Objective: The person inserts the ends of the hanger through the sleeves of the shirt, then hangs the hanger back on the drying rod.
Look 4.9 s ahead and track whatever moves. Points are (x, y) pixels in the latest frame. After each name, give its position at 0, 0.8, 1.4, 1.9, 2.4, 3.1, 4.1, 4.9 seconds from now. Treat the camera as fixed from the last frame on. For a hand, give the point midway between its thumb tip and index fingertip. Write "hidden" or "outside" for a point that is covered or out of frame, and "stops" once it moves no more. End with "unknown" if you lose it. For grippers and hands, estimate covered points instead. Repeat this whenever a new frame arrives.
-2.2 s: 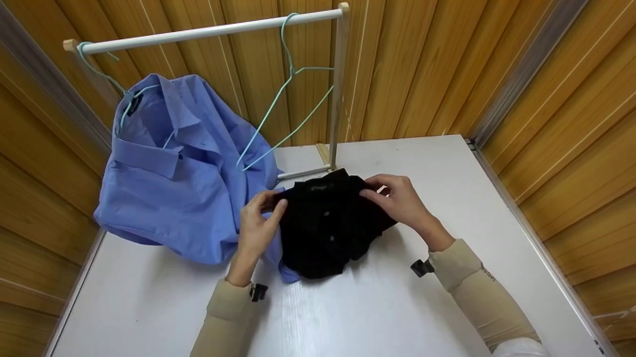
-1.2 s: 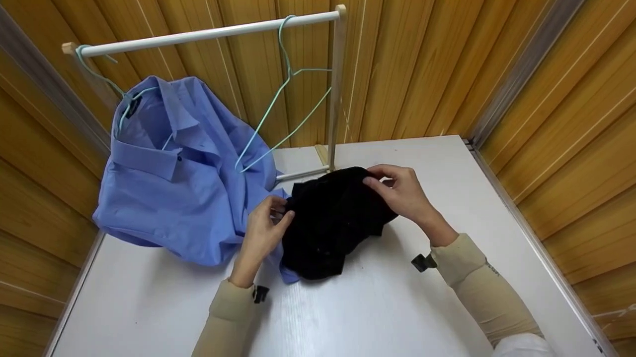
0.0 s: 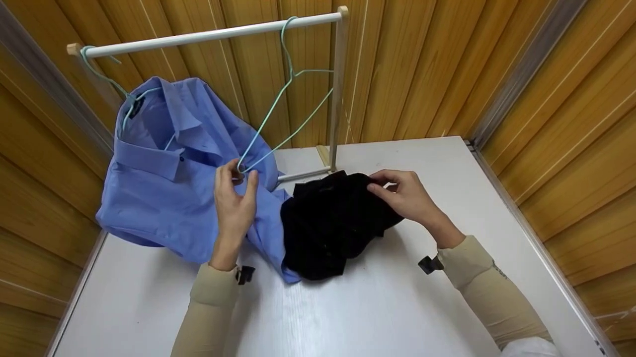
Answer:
teal wire hanger: (290, 81) (291, 81) (292, 82) (293, 82) (292, 82) (287, 79) (279, 78) (265, 88)
left hand: (253, 170) (256, 159) (259, 155) (263, 157) (265, 158) (259, 155) (249, 161) (238, 171)

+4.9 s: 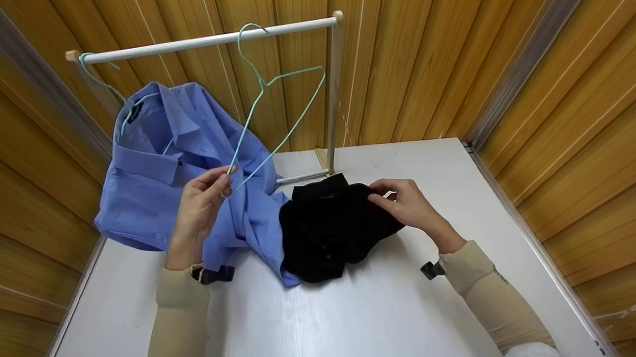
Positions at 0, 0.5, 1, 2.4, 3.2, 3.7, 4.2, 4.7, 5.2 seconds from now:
teal wire hanger: (262, 92) (258, 100) (255, 112) (254, 144) (256, 159) (262, 171) (267, 181) (276, 189) (277, 190)
left hand: (236, 175) (228, 184) (221, 195) (211, 223) (212, 230) (213, 237) (214, 241) (216, 244) (218, 245)
right hand: (373, 197) (375, 197) (377, 197) (381, 194) (385, 191) stops

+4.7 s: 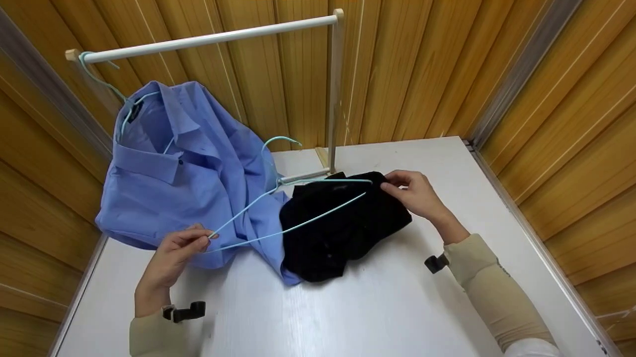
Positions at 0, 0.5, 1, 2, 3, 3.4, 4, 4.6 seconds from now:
teal wire hanger: (276, 188) (278, 189) (277, 192) (290, 196) (302, 196) (306, 195) (306, 190) (313, 192)
left hand: (216, 243) (219, 244) (217, 247) (227, 244) (237, 241) (241, 239) (248, 238) (258, 241)
right hand: (386, 187) (386, 187) (384, 189) (376, 194) (368, 199) (366, 199) (365, 193) (364, 192)

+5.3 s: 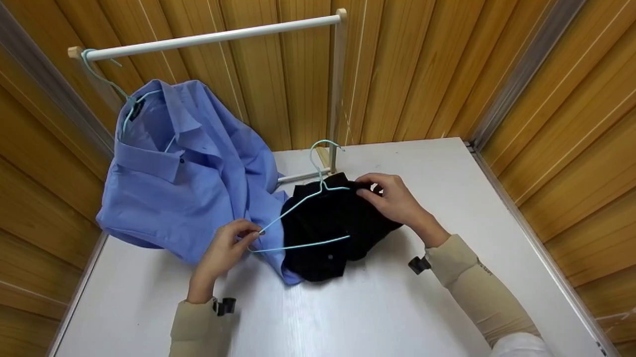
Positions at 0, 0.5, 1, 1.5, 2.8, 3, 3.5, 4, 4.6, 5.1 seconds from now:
teal wire hanger: (321, 191) (327, 193) (334, 194) (339, 194) (347, 189) (349, 186) (350, 183) stops
left hand: (266, 237) (269, 237) (275, 236) (281, 234) (284, 223) (279, 220) (275, 222) (292, 232) (311, 238) (317, 238)
right hand: (361, 192) (357, 192) (354, 193) (355, 193) (362, 187) (363, 185) stops

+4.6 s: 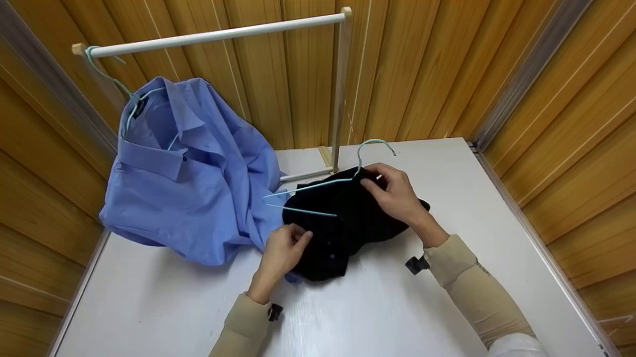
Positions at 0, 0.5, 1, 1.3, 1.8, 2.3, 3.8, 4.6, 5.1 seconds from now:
left hand: (313, 237) (320, 238) (315, 236) (307, 231) (291, 216) (276, 205) (277, 206) (275, 211) (278, 220)
right hand: (367, 180) (366, 180) (367, 178) (368, 177) (371, 177) (373, 178) (374, 177) (377, 176) (379, 174)

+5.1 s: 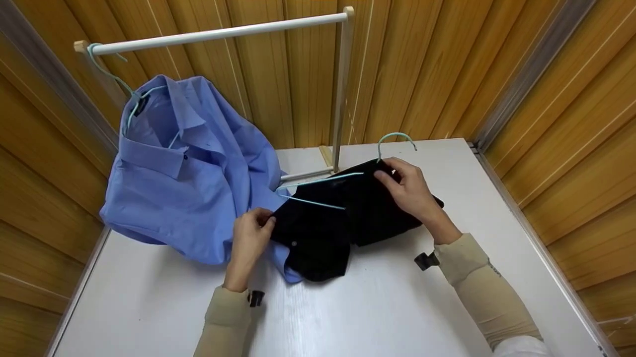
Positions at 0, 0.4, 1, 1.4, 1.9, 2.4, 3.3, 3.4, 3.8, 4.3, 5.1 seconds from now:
teal wire hanger: (363, 174) (363, 175) (362, 179) (361, 180) (355, 182) (351, 184) (343, 186) (343, 186) (342, 185) stops
left hand: (279, 219) (274, 215) (267, 207) (265, 204) (271, 202) (287, 205) (315, 212) (318, 213) (330, 216) (340, 220) (348, 216)
right hand: (380, 174) (381, 175) (380, 178) (379, 178) (373, 181) (368, 184) (361, 185) (360, 185) (359, 185) stops

